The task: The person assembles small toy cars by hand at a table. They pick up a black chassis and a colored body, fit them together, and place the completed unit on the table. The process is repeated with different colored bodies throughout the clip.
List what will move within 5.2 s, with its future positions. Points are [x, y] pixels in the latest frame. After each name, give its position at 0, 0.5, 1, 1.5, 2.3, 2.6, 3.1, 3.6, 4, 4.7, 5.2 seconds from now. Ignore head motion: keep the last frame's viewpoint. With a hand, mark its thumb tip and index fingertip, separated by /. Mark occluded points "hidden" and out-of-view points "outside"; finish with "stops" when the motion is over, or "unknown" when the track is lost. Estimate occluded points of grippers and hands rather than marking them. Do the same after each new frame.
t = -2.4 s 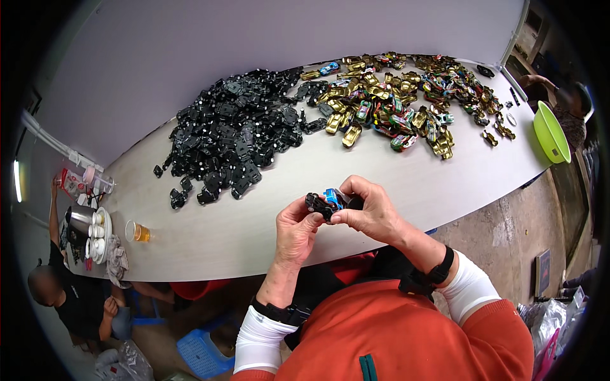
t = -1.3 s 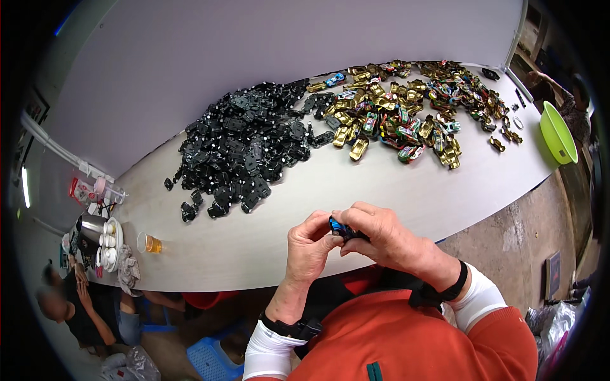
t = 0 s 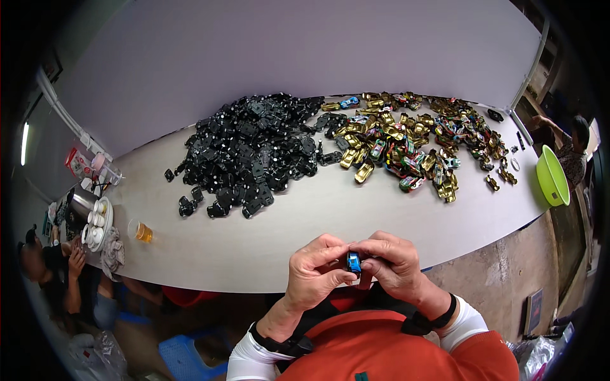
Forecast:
blue toy car body: [354, 261] [363, 270] [340, 246] [335, 242] [346, 250] [334, 241] [334, 238] [327, 242] [342, 258] [343, 256] [350, 311]
black toy car chassis: [354, 270] [360, 274] [347, 256] [334, 248] [334, 250] [331, 246] [332, 243] [323, 254] [337, 263] [338, 261] [344, 311]
left hand: [354, 274]/[353, 246] [365, 282]/[366, 255] [339, 242]/[337, 238] [336, 247]/[333, 240] [333, 247]/[331, 243] [337, 242]/[332, 241] [338, 239]/[333, 238] [326, 248]/[330, 244] [341, 263]/[345, 263] [342, 260]/[347, 261] [347, 307]/[351, 307]
right hand: [360, 267]/[354, 246] [364, 271]/[362, 247] [362, 231]/[354, 236] [345, 250]/[349, 240] [352, 257]/[349, 255] [349, 250]/[348, 247] [350, 245]/[350, 245] [361, 242]/[356, 245] [354, 260]/[351, 263] [353, 257]/[349, 259] [402, 227]/[397, 232]

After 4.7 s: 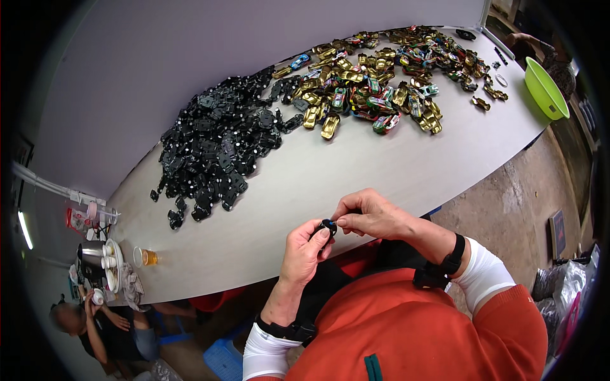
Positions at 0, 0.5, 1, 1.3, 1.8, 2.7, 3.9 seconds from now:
blue toy car body: [328, 223] [358, 276] hidden hidden hidden hidden hidden
black toy car chassis: [324, 230] [353, 278] hidden hidden hidden hidden hidden
white and green toy car body: hidden hidden hidden hidden [323, 174] [318, 187] [313, 217]
black toy car chassis: hidden hidden hidden hidden hidden [222, 200] [295, 226]
gold toy car body with orange and blue top: [330, 127] [330, 127] [329, 129] [325, 143] [321, 148] stops
left hand: [327, 228]/[334, 227] [354, 273]/[359, 272] [333, 280]/[335, 267] [258, 210]/[251, 202] [313, 187]/[312, 182] [244, 203]/[233, 194] [283, 216]/[296, 213]
right hand: [339, 222]/[336, 225] [384, 176]/[381, 182] [339, 140]/[339, 132] [333, 135]/[335, 136] [337, 153]/[336, 160] [315, 195]/[320, 189] [309, 216]/[304, 213]

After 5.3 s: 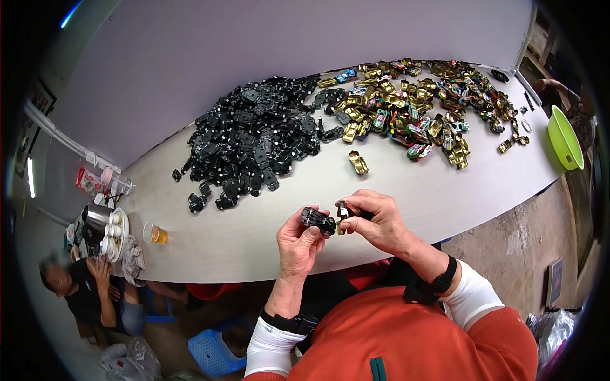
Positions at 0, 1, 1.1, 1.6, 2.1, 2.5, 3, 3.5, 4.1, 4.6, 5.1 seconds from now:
white and green toy car body: [341, 215] [340, 228] [341, 229] [347, 242] [342, 234] [349, 233] [346, 228] [349, 222] [338, 220] [351, 239] [352, 233]
black toy car chassis: [318, 221] [336, 232] [337, 233] [344, 247] [339, 239] [340, 236] [345, 233] [346, 228] [336, 228] [347, 245] [347, 239]
left hand: [316, 226]/[314, 207] [339, 240]/[337, 215] [341, 242]/[340, 219] [345, 245]/[346, 224] [343, 239]/[343, 229] [337, 237]/[342, 229] [347, 233]/[346, 231] [349, 227]/[347, 224] [340, 230]/[341, 223] [350, 245]/[354, 237] [349, 237]/[353, 233]
right hand: [343, 224]/[341, 207] [345, 241]/[334, 213] [347, 244]/[338, 215] [347, 246]/[352, 222] [354, 242]/[350, 229] [369, 245]/[355, 235] [364, 231]/[362, 230] [366, 228]/[366, 229] [376, 224]/[367, 225] [366, 246]/[363, 246] [365, 236]/[358, 237]

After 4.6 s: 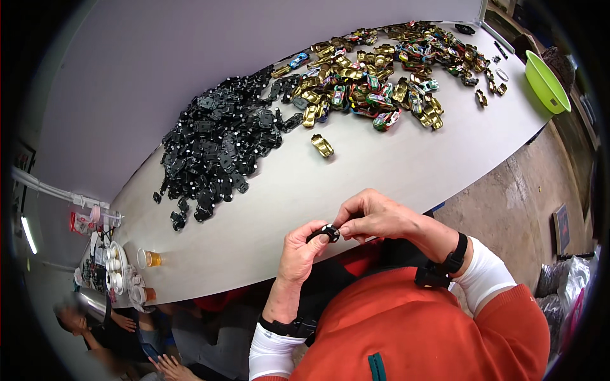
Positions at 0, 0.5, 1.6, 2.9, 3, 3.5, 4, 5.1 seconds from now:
black toy car chassis: [324, 234] [323, 227] [350, 258] hidden hidden hidden hidden hidden
gold toy car body with orange and blue top: [322, 146] [322, 146] [322, 146] [341, 167] [341, 167] [344, 169] [322, 195] [340, 180]
black toy car chassis: hidden hidden hidden [254, 199] [258, 200] [297, 207] [306, 207] [313, 218]
left hand: [328, 234]/[331, 225] [325, 226]/[329, 220] [353, 255]/[356, 256] [248, 203]/[251, 188] [252, 204]/[256, 188] [292, 211]/[296, 197] [299, 209]/[302, 197] [308, 222]/[312, 206]
right hand: [343, 232]/[340, 233] [342, 221]/[335, 224] [352, 182]/[350, 181] [354, 173]/[340, 148] [355, 177]/[339, 150] [352, 176]/[350, 155] [331, 191]/[327, 189] [353, 172]/[344, 167]

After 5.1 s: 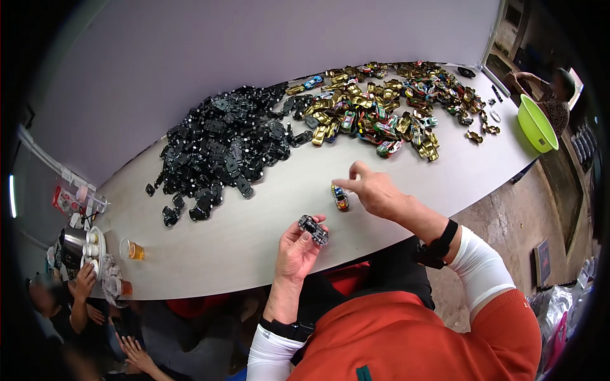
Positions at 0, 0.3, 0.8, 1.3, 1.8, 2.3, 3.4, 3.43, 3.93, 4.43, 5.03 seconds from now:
gold toy car body with orange and blue top: [340, 197] [336, 194] [328, 224] [333, 224] [323, 236] [334, 250] [324, 236] [325, 236] [326, 232] [314, 225] [336, 251]
black toy car chassis: [314, 230] [309, 229] [303, 231] [316, 233] [318, 239] [330, 253] [318, 240] [319, 240] [318, 235] [310, 229] [333, 254]
left hand: [308, 233]/[313, 218] [305, 234]/[308, 219] [297, 235]/[301, 219] [315, 241]/[312, 220] [324, 250]/[317, 227] [336, 261]/[331, 234] [316, 234]/[312, 229] [317, 234]/[311, 230] [320, 229]/[312, 228] [309, 225]/[313, 220] [338, 256]/[341, 252]
right hand: [354, 191]/[346, 186] [330, 192]/[348, 184] [329, 227]/[331, 216] [334, 237]/[336, 220] [332, 250]/[325, 228] [342, 262]/[336, 241] [342, 245]/[339, 243] [341, 244]/[339, 242] [341, 238]/[339, 236] [346, 234]/[346, 238] [350, 253]/[347, 251]

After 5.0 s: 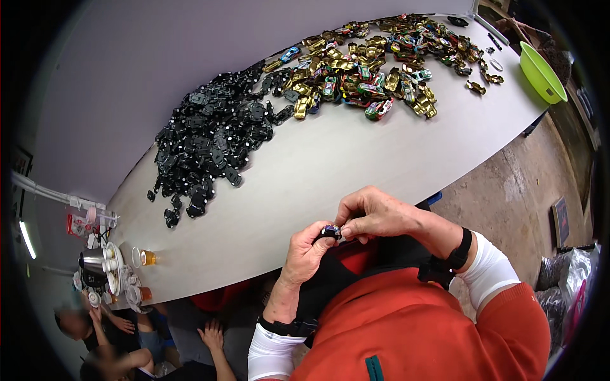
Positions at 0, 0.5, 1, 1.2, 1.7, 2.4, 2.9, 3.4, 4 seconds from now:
gold toy car body with orange and blue top: [332, 231] [331, 221] [347, 231] hidden hidden hidden hidden hidden hidden
black toy car chassis: [327, 235] [327, 227] [343, 237] [353, 257] hidden hidden hidden hidden hidden
black toy car chassis: [233, 176] [233, 176] [233, 176] [233, 176] [233, 176] [239, 182] [282, 193] [279, 197] [280, 198]
red, white and green toy car body: [378, 110] [378, 110] [378, 110] [378, 110] [377, 112] [335, 149] [337, 119] stops
gold and yellow toy car body: hidden hidden hidden hidden hidden hidden [323, 130] [324, 127] [335, 154]
left hand: [334, 236]/[338, 231] [334, 228]/[339, 228] [348, 241]/[356, 234] [354, 254]/[359, 251] [350, 279]/[352, 260] [250, 189]/[241, 187] [286, 200]/[287, 179] [284, 204]/[288, 190] [283, 204]/[280, 175]
right hand: [344, 232]/[342, 230] [346, 222]/[338, 222] [359, 197]/[353, 202] [373, 174]/[370, 178] [393, 114]/[384, 107] [334, 141]/[332, 143] [349, 144]/[348, 138] [330, 140]/[329, 136] [348, 153]/[352, 150]

